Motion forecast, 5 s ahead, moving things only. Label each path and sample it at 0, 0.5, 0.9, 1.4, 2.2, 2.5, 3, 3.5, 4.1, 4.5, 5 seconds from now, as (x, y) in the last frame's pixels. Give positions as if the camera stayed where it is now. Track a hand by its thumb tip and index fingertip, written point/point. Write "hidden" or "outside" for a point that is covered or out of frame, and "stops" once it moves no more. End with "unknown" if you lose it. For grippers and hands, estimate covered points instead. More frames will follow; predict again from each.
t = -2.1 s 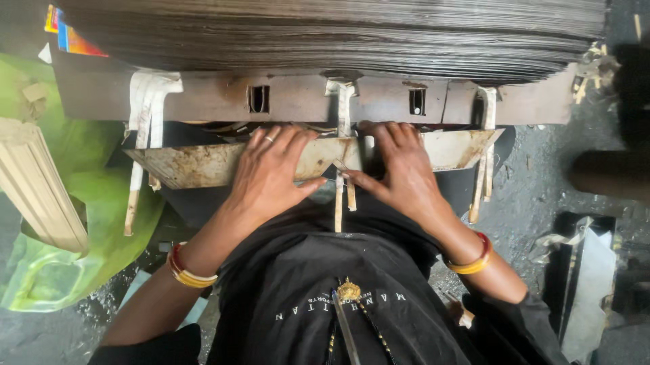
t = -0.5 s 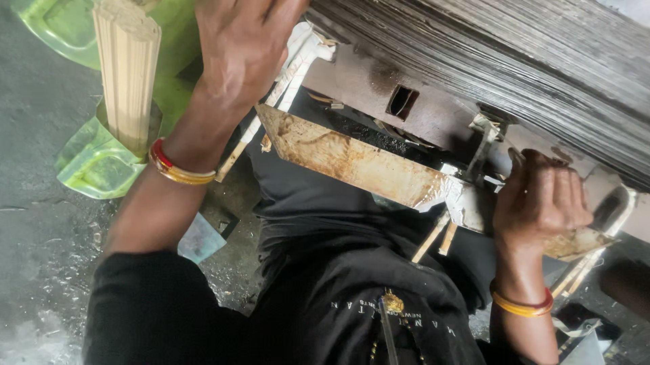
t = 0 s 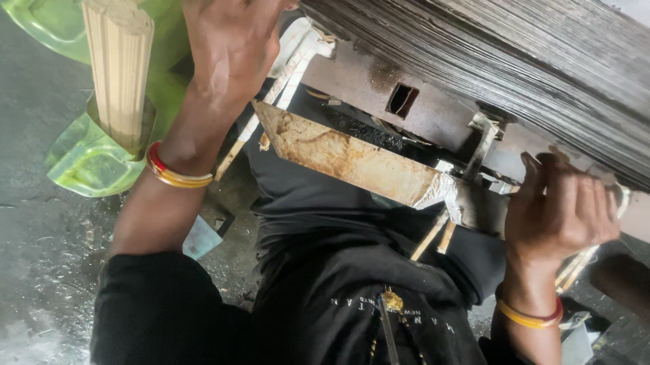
thin mitred steel strip: (401, 69) (410, 72) (436, 86) (477, 104) (484, 109) (481, 107) (476, 106) (476, 103) hidden hidden hidden
thin mitred steel strip: (421, 186) (421, 186) (421, 186) (421, 186) (421, 186) (421, 186) (421, 186) (421, 186) (424, 173) (433, 176) (441, 173)
right hand: (546, 160)/(546, 171) (546, 166)/(569, 156) (563, 153)/(573, 162) (548, 138)/(567, 150) (544, 133)/(553, 146) (570, 157)/(578, 158) (578, 167)/(577, 167) (581, 173)/(582, 166) (426, 206)/(475, 165) (440, 201)/(480, 170) (520, 227)/(533, 209)

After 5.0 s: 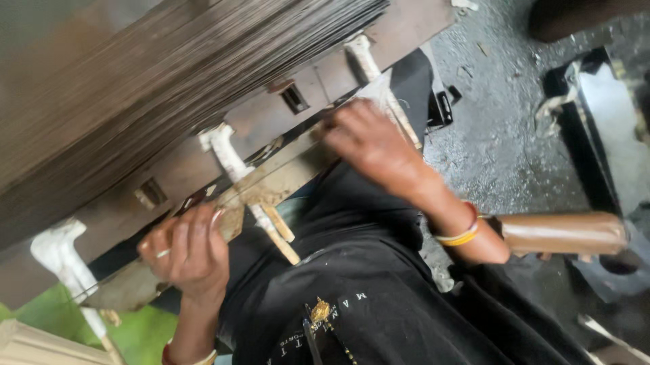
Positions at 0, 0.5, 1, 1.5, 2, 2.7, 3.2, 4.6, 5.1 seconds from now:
thin mitred steel strip: (249, 186) (247, 119) (264, 106) (215, 123) (211, 126) (210, 128) hidden hidden hidden
thin mitred steel strip: hidden (248, 198) (248, 198) (248, 198) (248, 198) (248, 198) (248, 198) (159, 167) (132, 183)
left hand: (218, 206)/(208, 202) (185, 176)/(187, 175) (204, 152)/(205, 149) (185, 139)/(179, 149) (187, 142)/(188, 151) (113, 200)/(123, 214) (125, 194)/(116, 194) unknown
right hand: (339, 145)/(320, 131) (404, 8)/(395, 6) (415, 7)/(416, 5) (403, 5)/(390, 0) (411, 12)/(393, 9) (390, 44)/(372, 43) (371, 55)/(357, 48) (282, 118)/(287, 103) (249, 135)/(259, 123)

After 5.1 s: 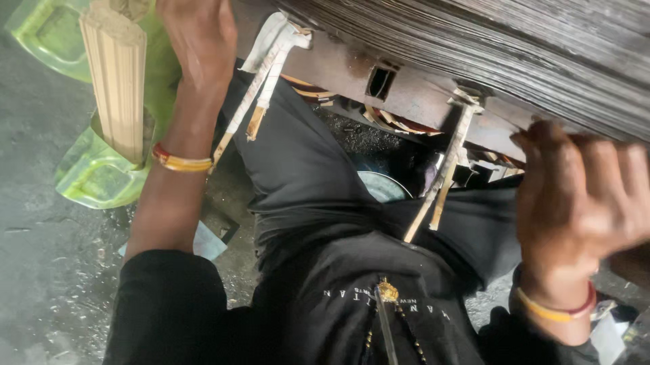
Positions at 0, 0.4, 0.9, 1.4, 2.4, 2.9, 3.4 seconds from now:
thin mitred steel strip: (401, 66) (416, 67) (431, 71) (461, 79) (473, 84) (484, 86) (486, 87)
left hand: (222, 4)/(217, 1) (210, 14)/outside (228, 14)/(241, 4) (318, 38)/(313, 18) (460, 82)/(466, 82) (460, 76)/(466, 75) (462, 76)/(457, 77)
right hand: (520, 139)/(542, 141) (522, 108)/(538, 113) (544, 107)/(545, 127) (527, 102)/(537, 109) (530, 108)/(534, 120) unknown

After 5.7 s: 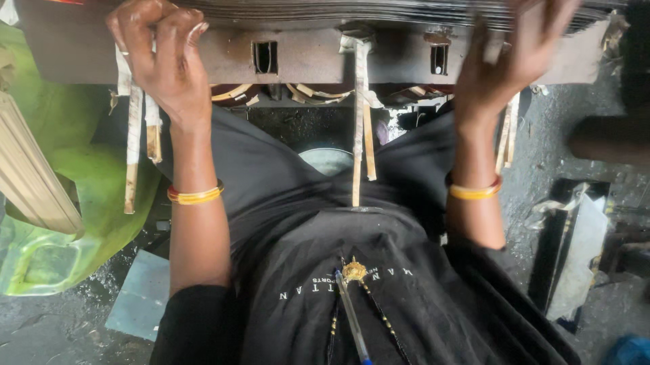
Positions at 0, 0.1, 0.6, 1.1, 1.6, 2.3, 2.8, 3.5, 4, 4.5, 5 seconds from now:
bundle of rusty steel strips: hidden hidden hidden hidden hidden hidden hidden (478, 69) (478, 69) (479, 59) (504, 75)
left hand: (206, 26)/(194, 23) (197, 30)/(195, 29) (198, 37)/(202, 54) (202, 49)/(207, 64) (233, 33)/(232, 15) (218, 44)/(217, 58) (201, 29)/(198, 50) (292, 94)/(286, 76) (224, 104)/(214, 89) unknown
right hand: outside (437, 41)/(449, 28) (455, 46)/(449, 45) (440, 46)/(444, 60) (463, 27)/(460, 25) (446, 41)/(447, 52) (429, 40)/(434, 44) (580, 112)/(591, 111) (497, 109)/(516, 95) (469, 108)/(488, 102) (479, 110)/(504, 107)

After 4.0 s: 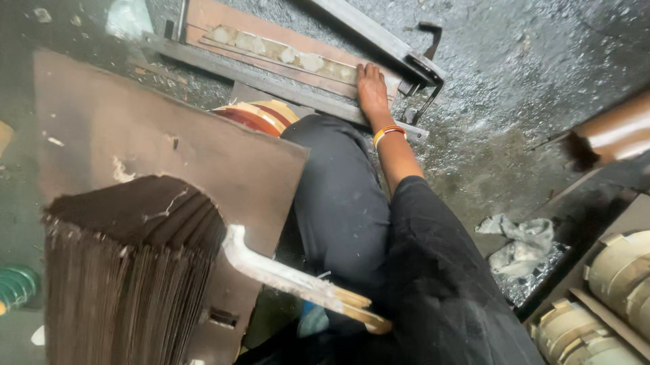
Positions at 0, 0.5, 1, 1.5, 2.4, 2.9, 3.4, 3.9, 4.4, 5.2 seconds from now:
bundle of rusty steel strips: (284, 54) (287, 58) (307, 72) (450, 133) outside outside outside outside stops
right hand: (356, 63)/(350, 27) (344, 83)/(349, 52) (341, 114)/(352, 72) (413, 255)/(457, 228) (302, 350)/(248, 352) outside/(252, 335) (276, 364)/(244, 356) (297, 357)/(267, 364) (302, 303)/(278, 305) (234, 198)/(237, 205)

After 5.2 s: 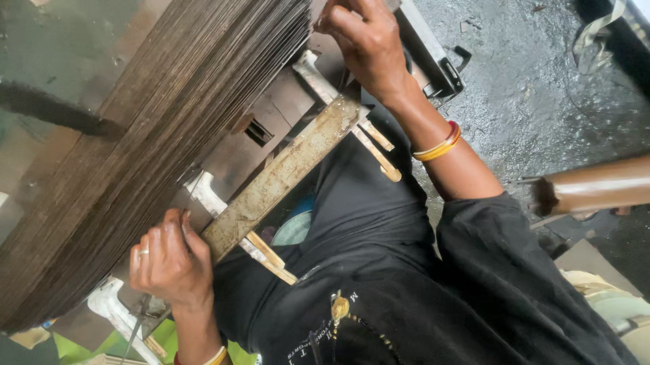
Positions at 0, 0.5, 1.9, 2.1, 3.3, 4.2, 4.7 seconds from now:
thin dark steel strip: (203, 172) (214, 167) (205, 165) (206, 168) (215, 173) (210, 166) (210, 184)
left hand: (181, 213)/(177, 215) (186, 220)/(178, 221) (188, 218)/(181, 219) (192, 216)/(184, 218) (191, 215)/(187, 216) (195, 214)/(194, 203) (199, 213)/(192, 219)
right hand: (322, 27)/(328, 25) (319, 24)/(327, 23) (344, 60)/(314, 36) (345, 60)/(316, 37) (345, 67)/(314, 36) (352, 58)/(320, 34) (331, 55)/(308, 51)

